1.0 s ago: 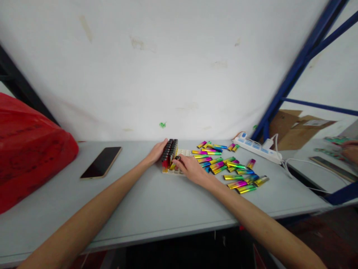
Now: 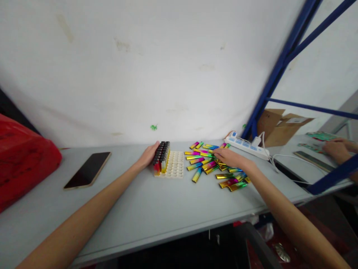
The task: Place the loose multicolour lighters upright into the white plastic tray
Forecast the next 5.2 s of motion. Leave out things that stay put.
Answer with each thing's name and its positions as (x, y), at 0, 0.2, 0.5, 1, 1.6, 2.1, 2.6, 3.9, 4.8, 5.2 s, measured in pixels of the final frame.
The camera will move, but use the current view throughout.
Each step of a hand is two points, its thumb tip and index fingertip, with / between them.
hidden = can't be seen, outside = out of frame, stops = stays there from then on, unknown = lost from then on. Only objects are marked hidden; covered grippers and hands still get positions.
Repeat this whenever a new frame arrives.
green-gold lighter: (238, 186) (238, 186) (238, 186) hidden hidden (228, 185) (233, 189) (233, 189) (233, 189) (218, 188)
right hand: (214, 154)/(211, 156) (221, 153)/(216, 153) (218, 161)/(213, 155) (231, 186)/(225, 170) (223, 186)/(216, 170) (219, 167)/(213, 156) (236, 159)/(228, 151) (218, 186)/(210, 171) (237, 191)/(236, 171) (222, 183)/(224, 166)

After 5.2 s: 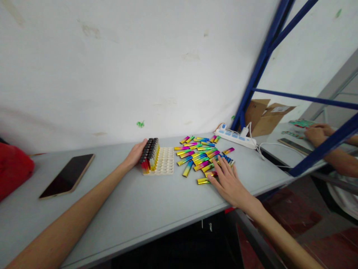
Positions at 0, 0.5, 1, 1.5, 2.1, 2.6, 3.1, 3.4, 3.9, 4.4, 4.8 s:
silver-gold lighter: hidden (230, 165) (213, 143) (171, 146) (169, 155) (164, 157) (154, 165) (150, 165) (148, 169) stops
right hand: (212, 175)/(213, 159) (225, 170)/(232, 153) (211, 147)/(213, 133) (165, 146)/(168, 148) (163, 155)/(172, 162) (159, 157)/(164, 162) (150, 165)/(159, 168) (145, 173)/(157, 167) (151, 177)/(160, 172) (150, 175)/(158, 170) (191, 153)/(190, 153)

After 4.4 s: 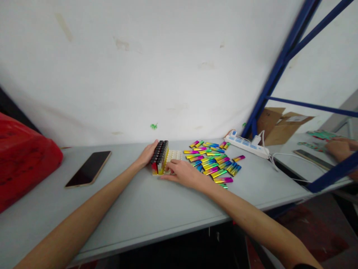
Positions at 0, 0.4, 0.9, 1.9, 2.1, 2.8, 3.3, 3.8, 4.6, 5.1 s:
green-gold lighter: hidden hidden (204, 151) (191, 139) (182, 144) (183, 151) (175, 147) (171, 146) stops
right hand: (162, 175)/(169, 170) (201, 157)/(200, 157) (199, 155)/(196, 154) (186, 134)/(184, 136) (175, 141)/(177, 147) (176, 149)/(183, 157) (173, 144)/(177, 149) (171, 149)/(173, 149) (208, 150)/(207, 149) (206, 149)/(206, 148)

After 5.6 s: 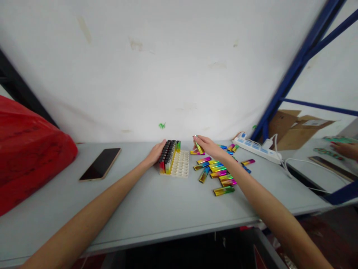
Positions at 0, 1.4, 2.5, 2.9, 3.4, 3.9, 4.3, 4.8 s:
green-gold lighter: (199, 146) (182, 152) (178, 148) stops
green-gold lighter: hidden hidden hidden (220, 154) (203, 134) (194, 144) (191, 152) (191, 153)
right hand: (193, 137)/(195, 145) (180, 147)/(186, 153) (215, 152)/(214, 152) (220, 156)/(219, 156) (203, 135)/(202, 135) (189, 144)/(190, 150) (184, 151)/(193, 158) (183, 150)/(192, 158)

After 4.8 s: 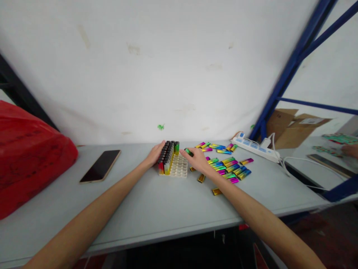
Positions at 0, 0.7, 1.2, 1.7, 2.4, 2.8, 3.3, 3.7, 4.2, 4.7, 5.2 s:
green-gold lighter: (190, 153) (186, 152) (181, 152) (177, 151) (177, 151) (177, 151) (177, 151) (177, 151) (177, 151) hidden hidden
green-gold lighter: hidden hidden hidden hidden (215, 157) (210, 146) (200, 146) (198, 150) (187, 155) (178, 153) (176, 153)
right hand: (181, 151)/(191, 159) (182, 150)/(184, 156) (179, 150)/(181, 153) (183, 149)/(185, 150) (213, 161)/(212, 159) (210, 142)/(208, 142) (192, 142)/(198, 152) (192, 148)/(198, 155) (183, 151)/(191, 156) (176, 153)/(180, 155) (178, 153)/(183, 154)

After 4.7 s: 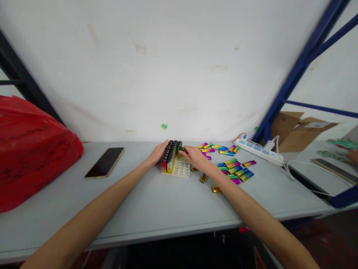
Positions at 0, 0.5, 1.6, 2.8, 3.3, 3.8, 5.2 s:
green-gold lighter: hidden hidden (226, 162) (196, 153) (188, 156) (180, 155) (178, 154)
right hand: (179, 152)/(183, 154) (181, 152)/(185, 153) (220, 165)/(219, 164) (189, 152)/(196, 158) (184, 152)/(189, 158) (178, 156)/(181, 157) (211, 149)/(208, 148)

